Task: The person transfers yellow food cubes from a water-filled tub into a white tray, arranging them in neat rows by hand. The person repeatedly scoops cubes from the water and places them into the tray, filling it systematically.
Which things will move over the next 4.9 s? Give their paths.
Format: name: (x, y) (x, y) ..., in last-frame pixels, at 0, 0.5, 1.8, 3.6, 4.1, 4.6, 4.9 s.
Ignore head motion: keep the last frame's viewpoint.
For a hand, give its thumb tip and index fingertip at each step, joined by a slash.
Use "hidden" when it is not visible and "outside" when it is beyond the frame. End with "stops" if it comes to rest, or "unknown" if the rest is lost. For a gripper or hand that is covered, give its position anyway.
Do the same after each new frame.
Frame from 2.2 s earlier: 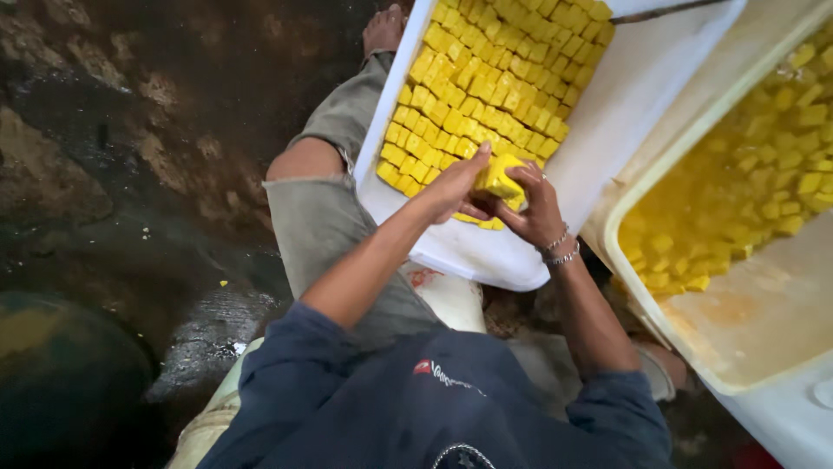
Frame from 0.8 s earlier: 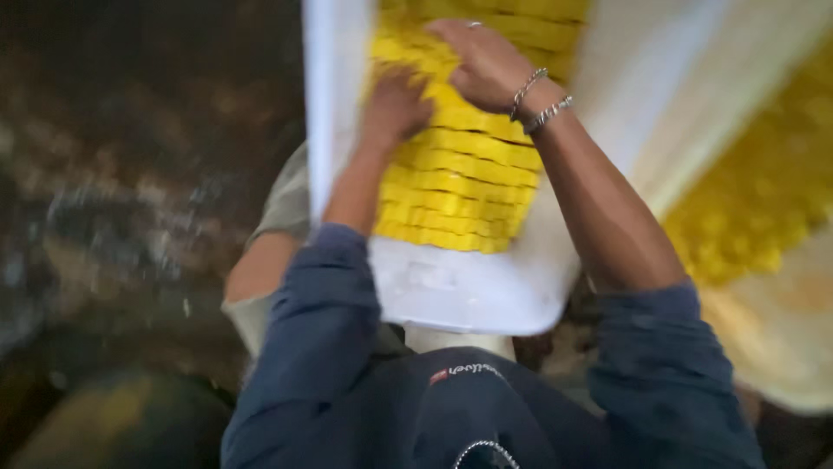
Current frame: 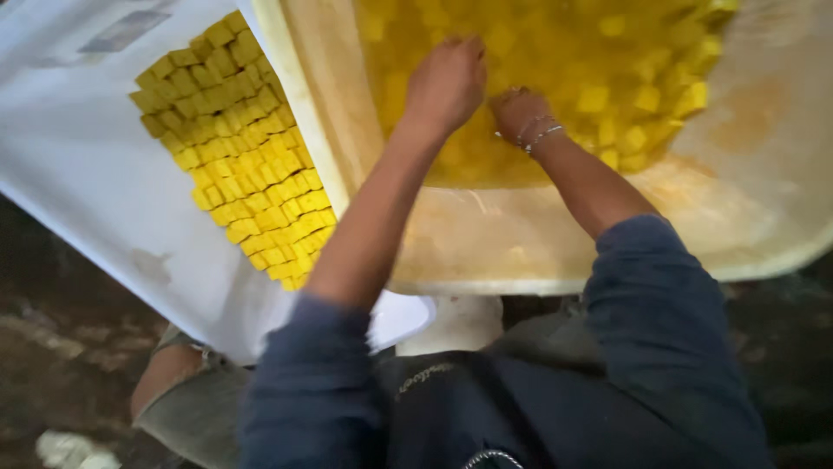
handful of yellow cubes: hidden hidden outside (516, 55) (539, 39) (284, 146) (354, 108)
small handful of yellow cubes: hidden hidden hidden hidden (486, 41) (370, 99) (307, 131)
left hand: (468, 74)/(468, 68) (420, 126)/(419, 120) (442, 65)/(430, 56) (455, 62)/(428, 36) (495, 57)/(478, 32) unknown
right hand: (503, 125)/(497, 107) (486, 60)/(492, 31) outside (512, 85)/(519, 34) (527, 69)/(552, 11) (328, 171)/(286, 127) (371, 123)/(352, 113)

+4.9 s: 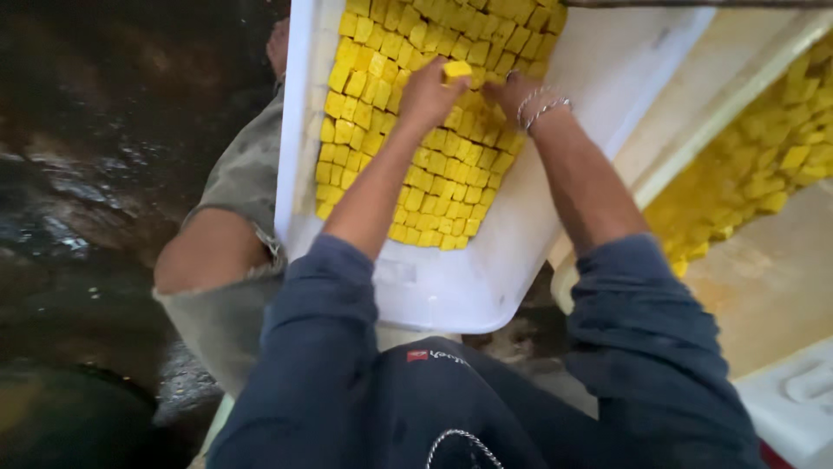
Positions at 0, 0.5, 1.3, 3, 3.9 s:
small handful of yellow cubes: (456, 72) (476, 69) hidden hidden hidden
left hand: (470, 79)/(452, 63) (477, 87)/(474, 77) (469, 93)/(472, 78) (448, 87)/(443, 50) (266, 292)/(267, 289)
right hand: (496, 113)/(482, 89) (514, 105)/(515, 94) (501, 89)/(495, 83) (553, 61)/(552, 55) (404, 308)/(410, 299)

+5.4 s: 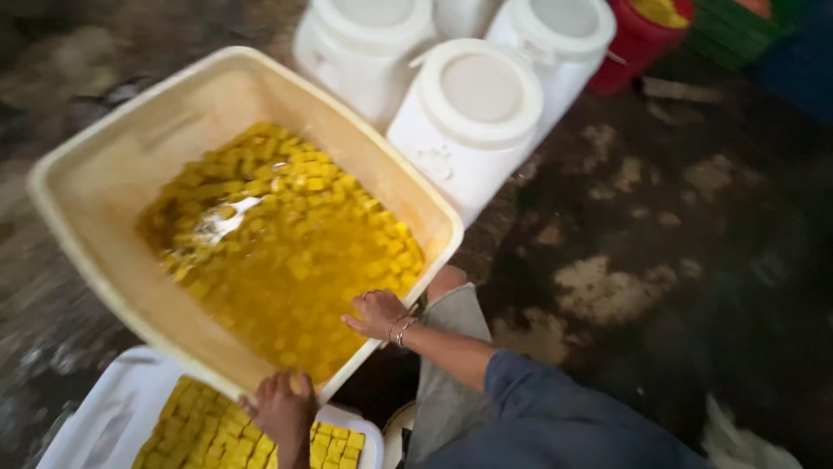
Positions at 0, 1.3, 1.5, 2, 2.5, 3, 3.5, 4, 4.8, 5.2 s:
large cream plastic tub: (254, 228) (244, 239) (258, 252) (399, 280) stops
handful of yellow cubes: hidden hidden hidden hidden hidden hidden hidden (363, 234) (384, 246) (395, 253)
small handful of yellow cubes: hidden hidden hidden hidden hidden hidden (369, 297) (367, 299) (364, 303) (376, 317)
left hand: (292, 377)/(278, 375) (316, 361)/(310, 364) (318, 384)/(311, 378) outside (342, 436)/(333, 424) (384, 320)/(379, 320) (373, 303)/(360, 298) (335, 309)/(326, 304) (372, 312)/(357, 297) (382, 320)/(371, 312)
right hand: (346, 317)/(357, 309) (408, 345)/(428, 300) (425, 363)/(451, 314) outside (365, 348)/(357, 344) (403, 270)/(407, 260) (398, 260)/(401, 244) (371, 248)/(367, 233) (363, 249)/(355, 242) (397, 264)/(393, 244)

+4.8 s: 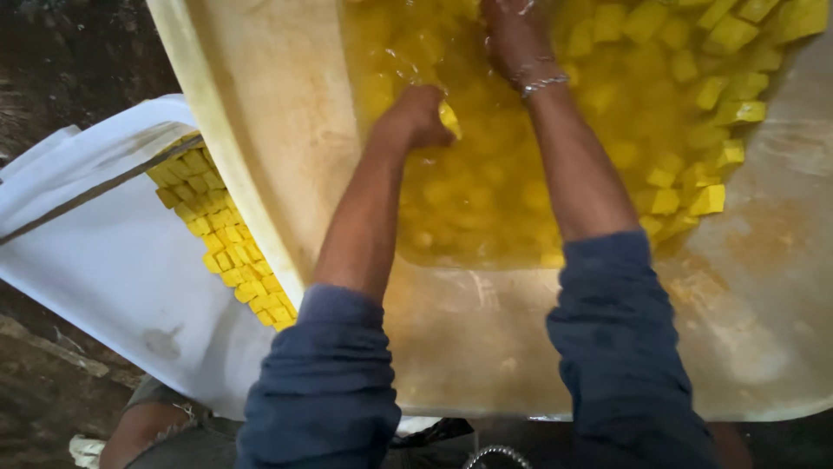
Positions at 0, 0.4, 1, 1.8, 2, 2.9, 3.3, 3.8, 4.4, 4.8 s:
handful of yellow cubes: (541, 61) (551, 89) (410, 146) (241, 214) (253, 184) (279, 181) (272, 185) hidden hidden hidden
small handful of yellow cubes: (448, 119) (445, 142) (575, 203) (240, 190) (256, 182) (269, 181) hidden hidden hidden hidden
left hand: (451, 142)/(442, 101) (451, 153)/(443, 129) (584, 234)/(581, 175) (240, 192)/(235, 183) (267, 187)/(248, 178) (281, 201)/(270, 182) (279, 193)/(276, 185) (292, 206)/(290, 192) (202, 217)/(164, 193) (170, 221)/(106, 209)
right hand: (498, 26)/(495, 3) (537, 107)/(562, 73) (542, 104)/(551, 92) (263, 231)/(227, 197) (259, 205)/(265, 186) (286, 199)/(284, 183) (284, 197)/(273, 187) (235, 199)/(222, 178) (527, 167)/(532, 156) (507, 157)/(516, 144)

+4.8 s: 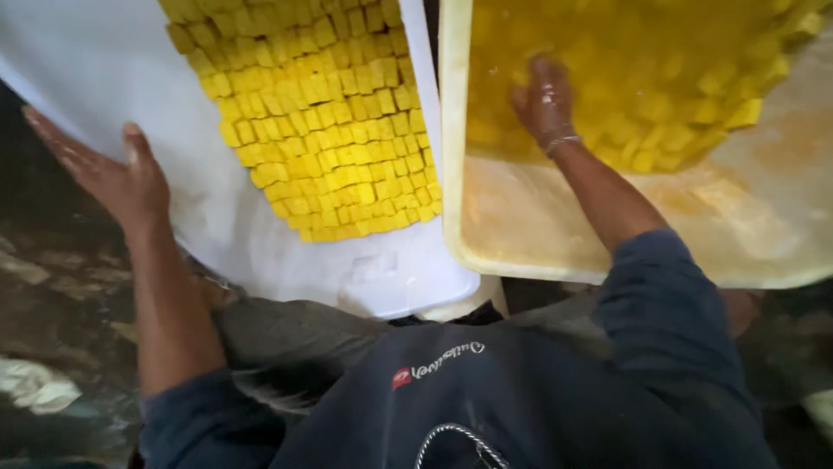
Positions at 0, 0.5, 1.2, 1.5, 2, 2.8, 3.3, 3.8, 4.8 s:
white plastic tray: (293, 130) (302, 161) (223, 154) stops
handful of yellow cubes: (534, 63) (536, 86) (541, 157) (268, 202) (215, 149) (214, 130) hidden hidden hidden
left hand: (143, 156)/(53, 136) (160, 175)/(75, 154) (258, 222)/(238, 202) (263, 236)/(264, 206) (246, 188)/(224, 161) (264, 183)/(252, 150) (316, 222)/(309, 204) (330, 216)/(324, 199) (326, 218)/(323, 205)
right hand: (523, 96)/(532, 83) (510, 88)/(514, 82) (535, 174)/(546, 124) (287, 206)/(283, 167) (231, 159)/(209, 139) (238, 137)/(212, 109) (538, 222)/(531, 205) (547, 109)/(551, 97) (463, 52)/(483, 27)

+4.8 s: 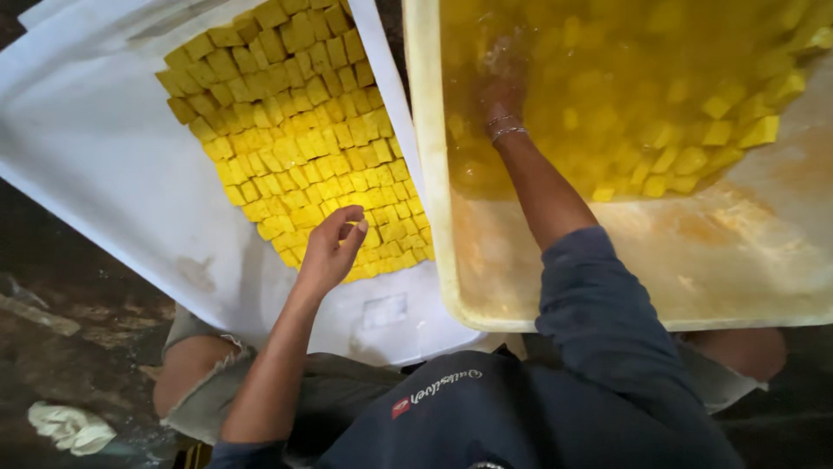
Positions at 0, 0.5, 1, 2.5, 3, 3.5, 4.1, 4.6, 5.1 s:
handful of yellow cubes: hidden outside (491, 5) (444, 230) (329, 144) (364, 111) hidden hidden hidden
left hand: (363, 224)/(358, 213) (355, 221)/(352, 213) (364, 225)/(360, 215) (394, 229)/(410, 203) (325, 159)/(362, 141) (347, 116)/(346, 104) (379, 121)/(382, 115) (361, 159)/(348, 127) (513, 170)/(516, 159)
right hand: (479, 62)/(496, 37) (494, 32)/outside (497, 30)/outside (422, 262)/(438, 223) (332, 178)/(307, 130) (382, 122)/(360, 111) (391, 109)/(397, 101) (570, 234)/(543, 199) (618, 204)/(620, 198)

